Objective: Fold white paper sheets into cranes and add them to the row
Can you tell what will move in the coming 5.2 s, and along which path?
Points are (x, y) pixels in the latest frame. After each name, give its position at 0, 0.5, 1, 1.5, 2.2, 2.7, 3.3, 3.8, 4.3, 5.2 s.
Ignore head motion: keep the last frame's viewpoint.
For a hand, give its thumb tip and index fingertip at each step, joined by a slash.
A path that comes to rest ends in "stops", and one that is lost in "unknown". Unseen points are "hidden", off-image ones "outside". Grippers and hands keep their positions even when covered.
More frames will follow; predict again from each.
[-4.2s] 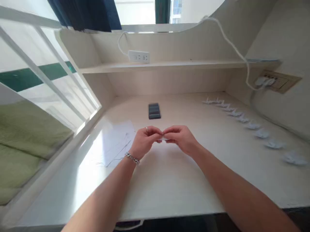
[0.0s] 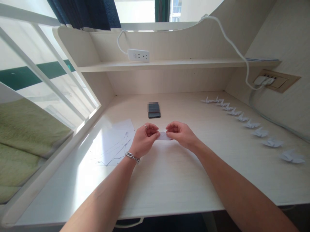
left hand: (160, 134)/(157, 130) (161, 133)/(158, 130) (162, 130)/(162, 129) (162, 133)/(162, 133) (164, 134)/(162, 134) (163, 136)/(162, 135) (163, 136)/(162, 135) (162, 137)/(162, 135) (162, 136)/(162, 135) (162, 136)/(159, 133)
right hand: (167, 135)/(166, 130) (168, 133)/(168, 130) (162, 128)/(158, 132) (161, 132)/(160, 135) (161, 135)/(161, 135) (162, 136)/(162, 135) (163, 136)/(162, 134) stops

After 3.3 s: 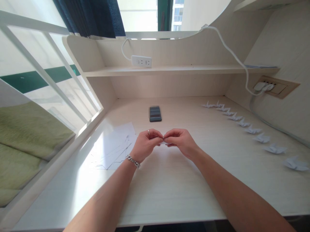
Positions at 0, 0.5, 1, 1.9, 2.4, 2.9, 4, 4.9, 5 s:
left hand: (164, 140)/(163, 139) (163, 141)/(163, 139) (163, 140)/(163, 139) (163, 140)/(161, 137) (163, 139)/(160, 137) (163, 140)/(160, 137) (160, 132)/(158, 127) (157, 134)/(157, 136) (160, 135)/(159, 138)

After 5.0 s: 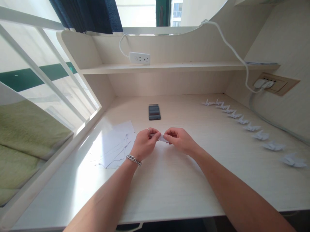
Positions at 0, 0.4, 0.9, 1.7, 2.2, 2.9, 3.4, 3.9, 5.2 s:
partly folded white paper crane: (162, 138) (163, 143) (163, 141) (162, 134) (161, 132) (162, 132) (163, 132) (162, 134) (164, 126)
left hand: (160, 133)/(159, 136) (160, 141)/(162, 144) (161, 139)/(160, 142) (163, 133)/(161, 135) (162, 132)/(160, 132) (162, 133)/(161, 132) (162, 132)/(160, 129) (161, 133)/(159, 129) (162, 134)/(166, 132)
right hand: (165, 136)/(164, 138) (166, 140)/(166, 144) (165, 140)/(164, 143) (163, 134)/(164, 137) (163, 133)/(164, 133) (163, 134)/(164, 134) (164, 134)/(163, 134) (164, 136)/(162, 136) (163, 131)/(161, 129)

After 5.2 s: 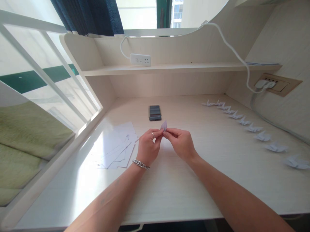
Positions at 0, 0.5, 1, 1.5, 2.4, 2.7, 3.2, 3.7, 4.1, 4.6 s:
partly folded white paper crane: (164, 127) (168, 128) (165, 128) (164, 132) (162, 137) (163, 138) (165, 141) (165, 139) (166, 137) (161, 136)
left hand: (162, 134)/(166, 132) (167, 135)/(166, 131) (165, 133)/(165, 132) (163, 133)/(163, 132) (164, 134)/(162, 136) (164, 134)/(162, 138) (167, 136)/(164, 139) (167, 136)/(165, 139) (168, 136)/(164, 140) (164, 135)/(155, 125)
right hand: (164, 132)/(161, 130) (167, 127)/(167, 129) (164, 130)/(165, 130) (164, 131)/(163, 131) (164, 133)/(163, 138) (163, 134)/(162, 137) (163, 132)/(165, 134) (162, 134)/(165, 137) (162, 134)/(165, 136) (162, 136)/(163, 139)

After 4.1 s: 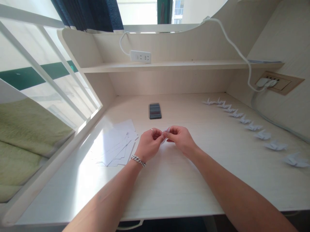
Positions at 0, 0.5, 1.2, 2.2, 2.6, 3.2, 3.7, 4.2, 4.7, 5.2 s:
left hand: (168, 134)/(164, 138) (164, 133)/(155, 123) (162, 131)/(156, 124) (165, 136)/(162, 134) (164, 135)/(161, 134) (165, 134)/(163, 134) (165, 135)/(161, 133) (165, 136)/(159, 131) (163, 132)/(156, 129) (163, 133)/(159, 127)

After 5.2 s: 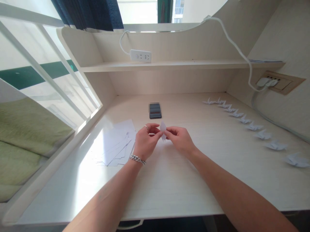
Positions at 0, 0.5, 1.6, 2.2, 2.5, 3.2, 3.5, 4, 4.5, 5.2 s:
partly folded white paper crane: (163, 131) (164, 134) (163, 136) (163, 138) (162, 140) (162, 132) (163, 133) (161, 131) (163, 128) (164, 129)
left hand: (163, 132)/(159, 127) (165, 135)/(163, 133) (164, 134)/(161, 131) (164, 135)/(162, 133) (164, 136)/(161, 134) (164, 132)/(161, 132) (164, 132)/(162, 132) (163, 132)/(157, 128) (165, 132)/(163, 131) (165, 132)/(162, 132)

